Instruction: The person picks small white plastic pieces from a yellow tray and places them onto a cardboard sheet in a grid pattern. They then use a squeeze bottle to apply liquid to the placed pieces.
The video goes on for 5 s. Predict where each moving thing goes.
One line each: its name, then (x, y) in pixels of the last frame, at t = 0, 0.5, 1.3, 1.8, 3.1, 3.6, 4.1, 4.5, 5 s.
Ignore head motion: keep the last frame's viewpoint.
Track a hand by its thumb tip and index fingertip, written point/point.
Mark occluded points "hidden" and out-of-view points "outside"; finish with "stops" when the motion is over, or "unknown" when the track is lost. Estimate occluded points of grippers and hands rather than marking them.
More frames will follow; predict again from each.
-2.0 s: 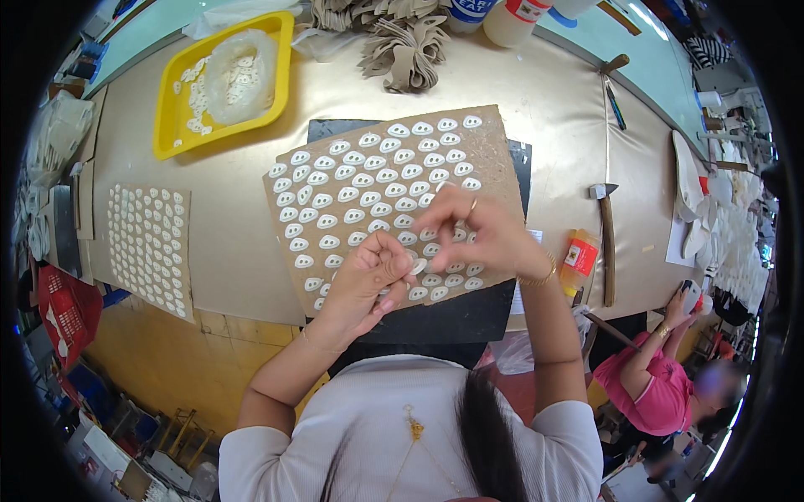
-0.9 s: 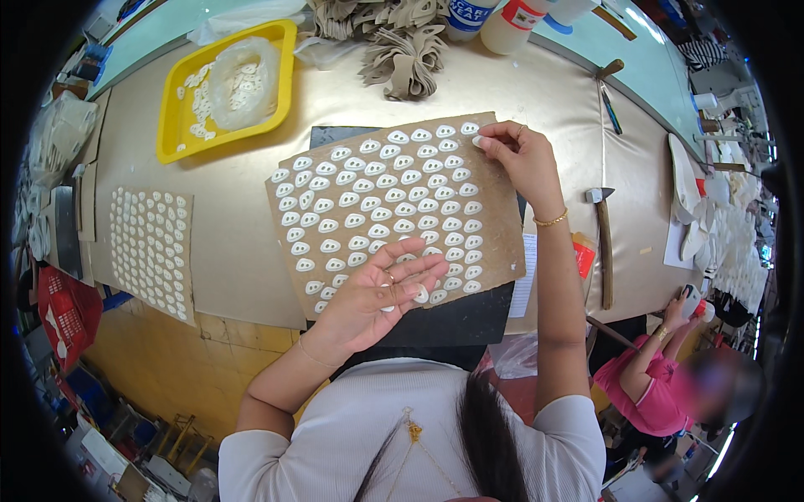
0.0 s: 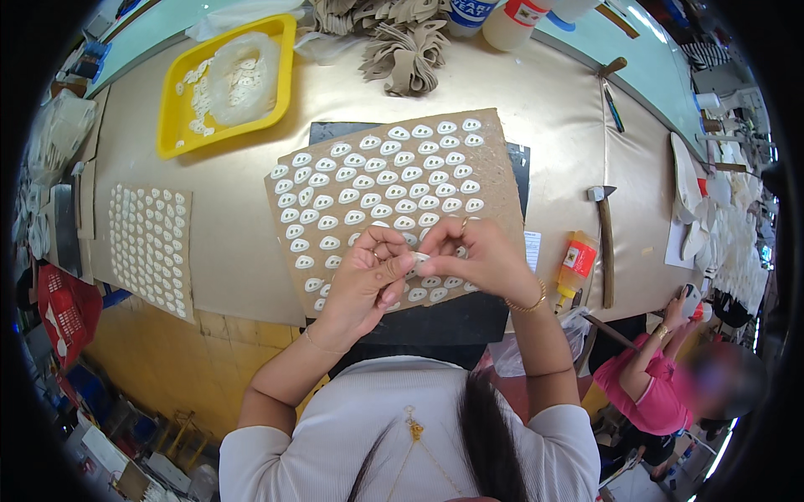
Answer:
small white plastic piece: (418, 261) (479, 155) stops
small white plastic piece: hidden (400, 266) (418, 258) (488, 176) (485, 169) stops
small white plastic piece: hidden (388, 296) (396, 287) (400, 281) (499, 207) (493, 190) (483, 177) (487, 180) (492, 184)
left hand: (404, 256)/(402, 240) (408, 270)/(413, 223) (411, 262)/(405, 273) (404, 252)/(413, 227) (197, 99)/(185, 83) (206, 101)/(201, 100) (193, 105)/(192, 105) (168, 78)/(173, 79) (401, 202)/(381, 220)
right hand: (428, 258)/(433, 247) (485, 156)/(489, 164) (421, 258)/(415, 252) (492, 175)/(494, 180) (506, 208)/(507, 198) (499, 188)/(502, 186) (488, 179)/(504, 174) (483, 179)/(493, 168) (404, 251)/(412, 239)

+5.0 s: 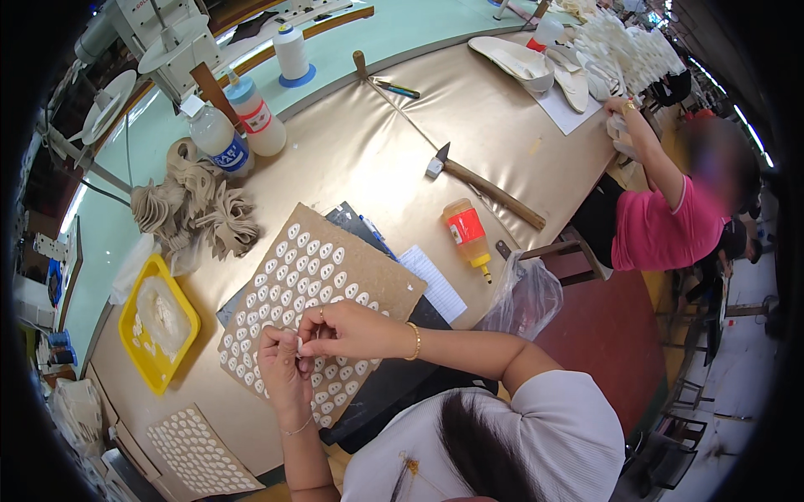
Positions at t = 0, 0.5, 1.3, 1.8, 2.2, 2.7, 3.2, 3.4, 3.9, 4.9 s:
small white plastic piece: (300, 344) (372, 285) (371, 262) (363, 256) (356, 263) stops
small white plastic piece: hidden (318, 352) (330, 354) (336, 355) (326, 349) (346, 352) (377, 262) (372, 268) (364, 273) (364, 273)
small white plastic piece: hidden hidden hidden hidden hidden hidden (345, 342) (347, 343) (344, 345) (380, 281)
left hand: (282, 328)/(286, 345) (302, 343)/(314, 326) (320, 354)/(328, 353) (327, 353)/(330, 355) (328, 351)/(332, 347) (337, 351)/(343, 353) (335, 347)/(350, 331) (337, 349)/(345, 337) (332, 346)/(342, 345) (334, 349)/(343, 349)
right hand: (306, 355)/(312, 341) (366, 285)/(382, 288) (376, 262)/(372, 251) (367, 250)/(366, 245) (360, 259)/(362, 254) (355, 349)/(340, 335) (378, 260)/(374, 253) (372, 267)/(374, 257) (366, 298)/(361, 278) (384, 274)/(389, 262)

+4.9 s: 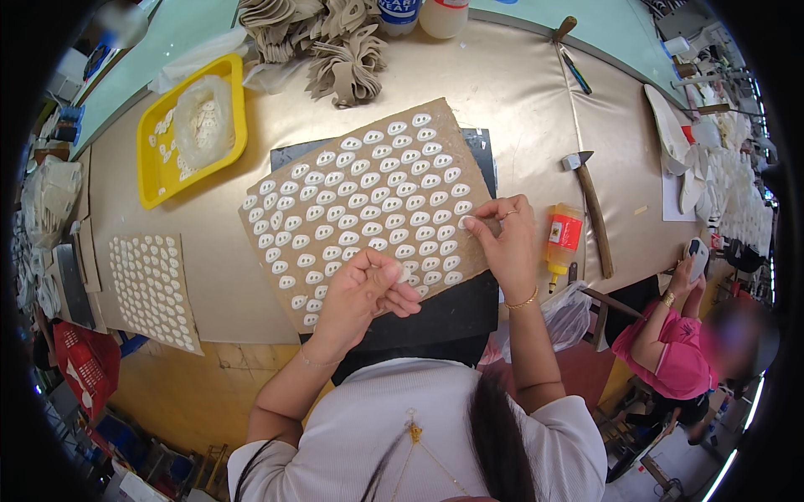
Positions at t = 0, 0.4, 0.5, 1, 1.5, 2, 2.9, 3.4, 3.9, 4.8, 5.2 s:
small white plastic piece: hidden (420, 265) (419, 275) (472, 241) (486, 223) (466, 239) stops
small white plastic piece: hidden hidden hidden hidden hidden hidden hidden (373, 240) (482, 238) (476, 252) (476, 252)
small white plastic piece: hidden hidden hidden hidden hidden hidden hidden hidden hidden (431, 299) (490, 270)
left hand: (389, 264)/(394, 268) (402, 262)/(409, 266) (399, 264)/(407, 269) (157, 133)/(151, 122) (176, 143)/(176, 126) (178, 164)/(175, 160) (140, 156)/(145, 141) (351, 224)/(356, 206) (376, 254)/(377, 236) (424, 300)/(428, 297) (430, 304)/(436, 304)
right hand: (473, 219)/(485, 212) (415, 277)/(420, 259) (417, 286)/(419, 270) (469, 240)/(474, 237) (491, 221)/(494, 216) (470, 239)/(476, 233) (443, 236)/(447, 227) (387, 252)/(393, 243) (488, 241)/(486, 230) (439, 301)/(441, 288) (489, 270)/(491, 273)

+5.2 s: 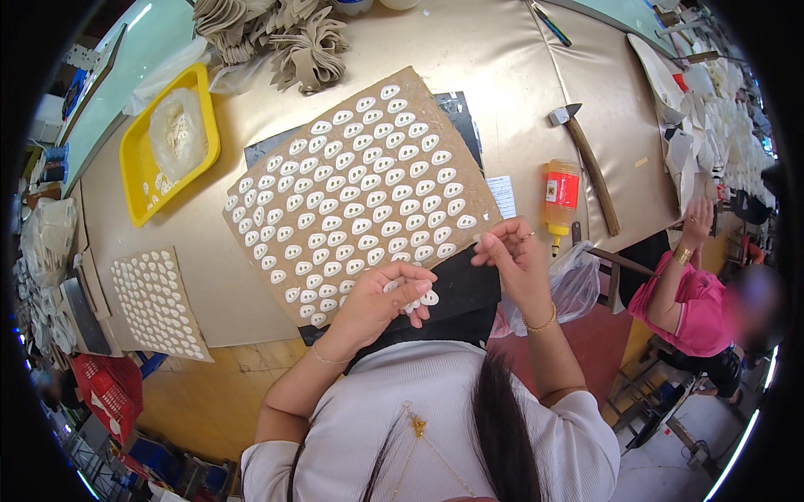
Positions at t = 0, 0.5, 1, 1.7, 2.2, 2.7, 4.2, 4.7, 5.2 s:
small white plastic piece: (485, 238) (475, 236) (464, 240) stops
small white plastic piece: hidden hidden (412, 278) (420, 254) (415, 85) (435, 70) hidden hidden hidden
small white plastic piece: hidden hidden hidden hidden hidden hidden (427, 180) (413, 171) (396, 162)
left hand: (424, 281)/(432, 280) (412, 278)/(421, 272) (401, 272)/(409, 262) (400, 265)/(413, 253) (386, 263)/(398, 240) (393, 242)/(394, 214) (381, 229)/(390, 199) (388, 235)/(389, 203) (383, 253)/(383, 235)
right hand: (483, 239)/(487, 242) (473, 248)/(483, 242) (470, 242)/(477, 234) (435, 243)/(435, 233) (421, 84)/(427, 80) (436, 88)/(436, 69) (423, 176)/(438, 169) (422, 149)/(419, 136) (408, 153)/(404, 135)

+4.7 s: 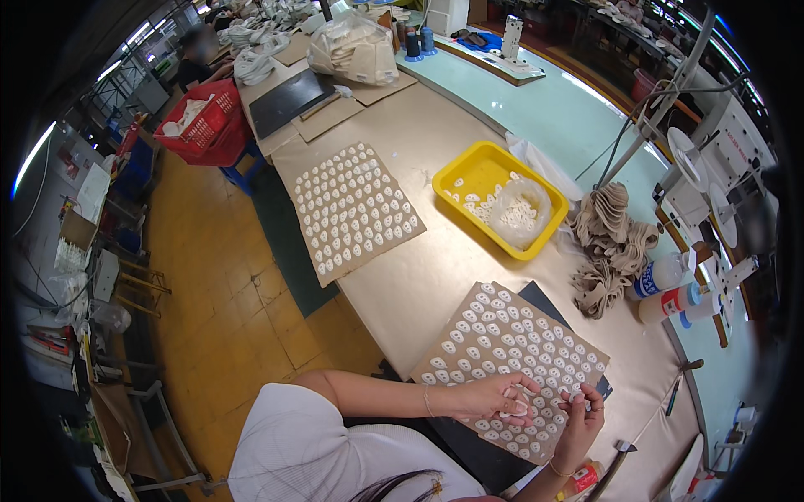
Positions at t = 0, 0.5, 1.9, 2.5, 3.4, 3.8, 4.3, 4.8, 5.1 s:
small white plastic piece: (565, 397) (564, 386) hidden hidden (594, 375) stops
small white plastic piece: hidden hidden (527, 400) (574, 409) (584, 386) (596, 391) hidden hidden hidden
small white plastic piece: hidden hidden hidden hidden (520, 398) (528, 400) (537, 402) (531, 412) (562, 406)
left hand: (525, 406)/(536, 393) (515, 410)/(520, 403) (528, 401)/(524, 400) (525, 397)/(531, 396) (513, 394)/(522, 391) (529, 395)/(534, 394) (531, 396)/(530, 391) (528, 403)/(524, 399) (515, 390)/(524, 387)
right hand: (579, 393)/(582, 386) (575, 388)/(579, 378) (531, 400)/(534, 400) (585, 403)/(586, 404) (588, 388)/(590, 386) (589, 394)/(598, 391) (528, 408)/(537, 398) (529, 412)/(534, 410) (565, 401)/(560, 400)

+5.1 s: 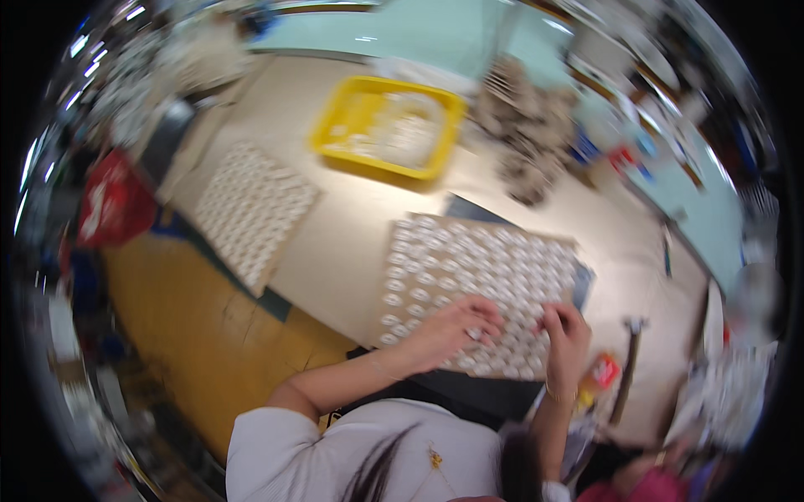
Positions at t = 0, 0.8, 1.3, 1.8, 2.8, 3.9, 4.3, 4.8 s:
small white plastic piece: (545, 315) (576, 308) (561, 294) (564, 293) (564, 293) hidden hidden hidden
small white plastic piece: hidden (484, 336) (482, 337) (491, 331) (559, 306) hidden hidden hidden
small white plastic piece: hidden (460, 325) (458, 324) (458, 318) (470, 339) (548, 322) (562, 324) (570, 324)
left hand: (483, 319)/(493, 311) (485, 336)/(489, 313) (483, 333)/(488, 316) (487, 320)/(491, 317) (489, 320)/(500, 298) (374, 149)/(371, 129) (387, 164)/(386, 125) (375, 158)/(373, 146)
right hand: (547, 309)/(541, 309) (580, 309)/(576, 302) (563, 294)/(567, 293) (525, 328)/(532, 310) (563, 308)/(569, 305) (551, 324)/(552, 315) (569, 320)/(568, 311) (577, 321)/(576, 313)

